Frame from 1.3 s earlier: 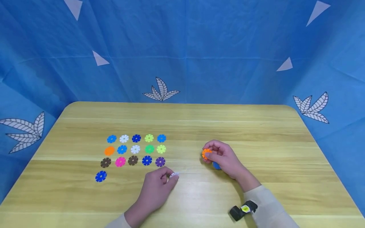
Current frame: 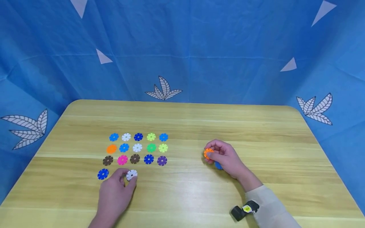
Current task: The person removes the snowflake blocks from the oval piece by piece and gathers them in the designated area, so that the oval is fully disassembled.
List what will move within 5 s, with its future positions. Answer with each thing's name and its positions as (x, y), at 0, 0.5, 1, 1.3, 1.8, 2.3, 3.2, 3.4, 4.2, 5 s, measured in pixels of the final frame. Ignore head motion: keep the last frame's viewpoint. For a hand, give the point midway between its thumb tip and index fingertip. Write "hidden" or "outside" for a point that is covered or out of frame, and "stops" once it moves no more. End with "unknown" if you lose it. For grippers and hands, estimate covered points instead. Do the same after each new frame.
white snowflake block: (132, 175) (123, 173) stops
orange snowflake block: (209, 154) (208, 154) (206, 157) (206, 155) (206, 149) (202, 154) (202, 158) (201, 159) (200, 161) (200, 165)
pink snowflake block: hidden hidden hidden (214, 156) (211, 152) (209, 152) (209, 157) (208, 158) (208, 161) (207, 161)
light blue snowflake block: (218, 165) (219, 166) (218, 166) (220, 157) (216, 162) (216, 155) (215, 157) stops
left hand: (136, 174) (127, 172) (125, 173) (136, 171) (158, 175) (176, 176) (198, 165) (201, 161) (202, 160) (204, 166)
right hand: (207, 151) (208, 151) (205, 153) (205, 154) (208, 150) (205, 154) (208, 159) (207, 160) (206, 162) (207, 163)

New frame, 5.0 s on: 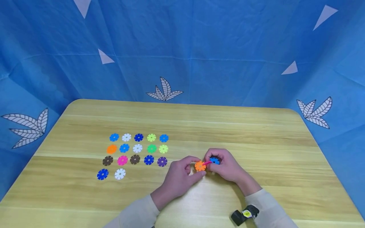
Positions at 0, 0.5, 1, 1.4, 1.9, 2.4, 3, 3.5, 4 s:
orange snowflake block: (200, 166) (199, 169) (190, 168) (182, 169) (171, 172) (154, 174) (136, 174) stops
left hand: (204, 167) (202, 169) (195, 168) (188, 169) (176, 172) (159, 172) (142, 172) (139, 173) (138, 172)

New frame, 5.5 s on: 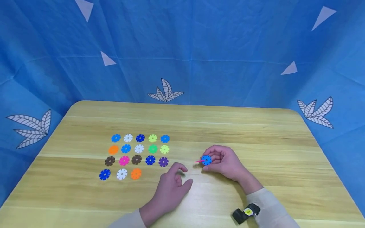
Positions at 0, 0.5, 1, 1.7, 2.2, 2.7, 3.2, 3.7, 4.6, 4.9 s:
pink snowflake block: (199, 161) (197, 164) (196, 165) (195, 167) (194, 168) (194, 167) (194, 166) (189, 167) (178, 172) (169, 174)
light blue snowflake block: (206, 160) (204, 164) (203, 165) (202, 167) (202, 167) (202, 166) (202, 165) (206, 162) stops
left hand: (192, 176) (201, 166) (200, 168) (198, 171) (198, 171) (196, 170) (196, 169) (190, 169) (183, 175) (174, 176)

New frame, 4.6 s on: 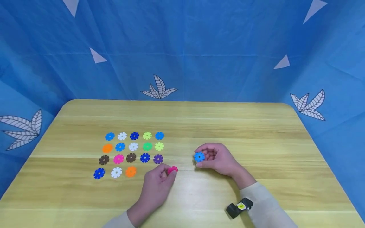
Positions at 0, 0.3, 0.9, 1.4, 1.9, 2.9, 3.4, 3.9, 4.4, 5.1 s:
pink snowflake block: (173, 169) (164, 171) (148, 171) (146, 172) stops
light blue snowflake block: (199, 157) (199, 157) (199, 156) (199, 156) (199, 156) (198, 158) (197, 159) (191, 161) (165, 170) (159, 173)
left hand: (178, 171) (170, 173) (153, 172) (148, 170) (148, 169) (181, 167) (185, 163) (164, 158) (148, 152) (144, 153)
right hand: (197, 159) (198, 158) (197, 158) (197, 158) (197, 158) (196, 159) (196, 160) (188, 163) (163, 172) (161, 173)

